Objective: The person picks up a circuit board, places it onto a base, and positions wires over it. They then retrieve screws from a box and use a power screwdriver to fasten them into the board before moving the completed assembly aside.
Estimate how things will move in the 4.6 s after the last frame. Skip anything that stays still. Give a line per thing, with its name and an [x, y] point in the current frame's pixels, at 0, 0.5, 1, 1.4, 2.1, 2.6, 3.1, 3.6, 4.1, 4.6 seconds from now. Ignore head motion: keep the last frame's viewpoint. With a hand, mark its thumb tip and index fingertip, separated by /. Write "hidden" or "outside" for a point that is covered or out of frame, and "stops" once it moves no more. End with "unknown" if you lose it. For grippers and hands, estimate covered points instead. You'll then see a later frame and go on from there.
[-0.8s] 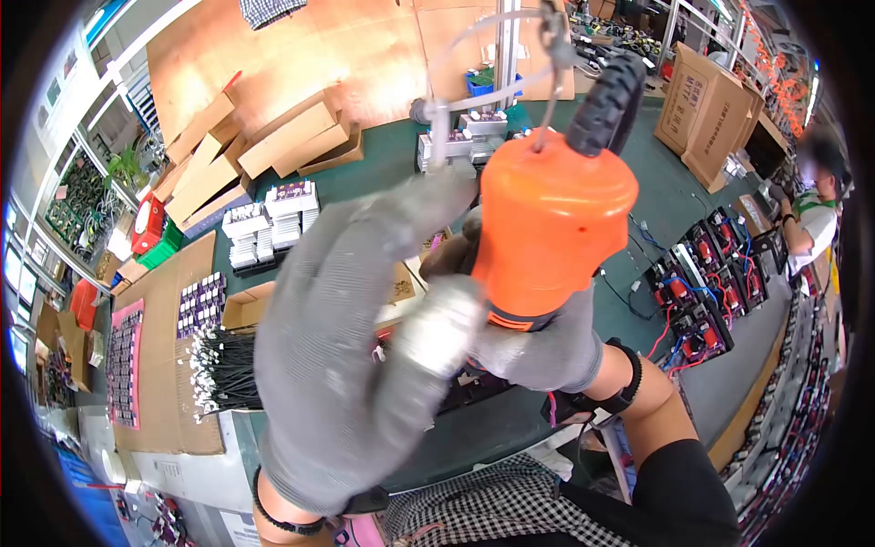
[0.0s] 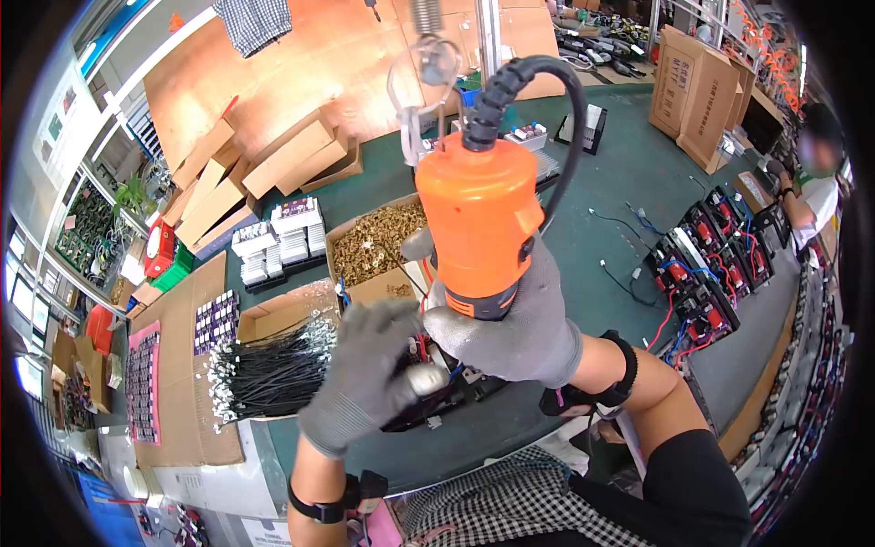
orange power screwdriver: [479, 232] [486, 232] [505, 235] [511, 244] [554, 237] [541, 259] [540, 271] [530, 213] [489, 192] [462, 209]
left hand: [449, 381]/[423, 320] [485, 400]/[458, 348] [485, 398]/[462, 346] [484, 398]/[461, 351] [393, 398]/[351, 348] [395, 439]/[369, 382] [418, 414]/[384, 321] [419, 413]/[379, 322] [388, 432]/[372, 393] [384, 436]/[370, 393]
right hand: [429, 325]/[439, 227] [438, 321]/[423, 233] [541, 202]/[447, 205] [427, 319]/[431, 235] [395, 314]/[419, 180] [396, 308]/[425, 214] [417, 283]/[426, 185] [383, 264]/[383, 163] [353, 246]/[376, 174] [336, 270]/[343, 199]

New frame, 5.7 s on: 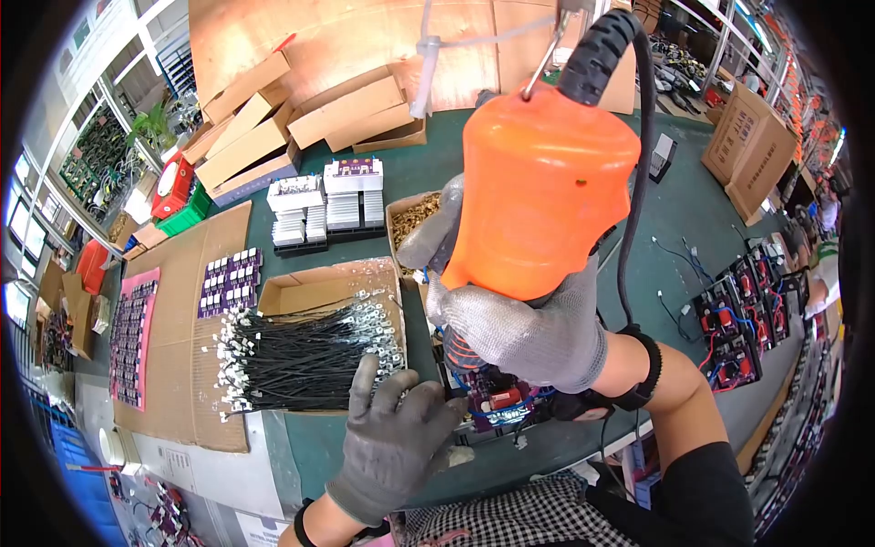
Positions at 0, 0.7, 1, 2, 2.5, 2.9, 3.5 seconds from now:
orange power screwdriver: [533, 219] [576, 217] [616, 328] [574, 339] [792, 207] [756, 217] [756, 217]
wired circuit board assembly on black base: [495, 386] [495, 386] [495, 386] [495, 386] [495, 386] [483, 383] [520, 483]
left hand: [465, 455]/[459, 408] [465, 452]/[459, 407] [464, 452]/[452, 409] [492, 448]/[459, 404] [491, 457]/[462, 402] [470, 367]/[425, 330] [524, 515]/[497, 461]
right hand: [434, 301]/[445, 195] [455, 298]/[459, 181] [478, 415]/[502, 278] [442, 418]/[455, 310] [733, 231]/[718, 109] [570, 331]/[581, 266] [576, 504]/[564, 456]

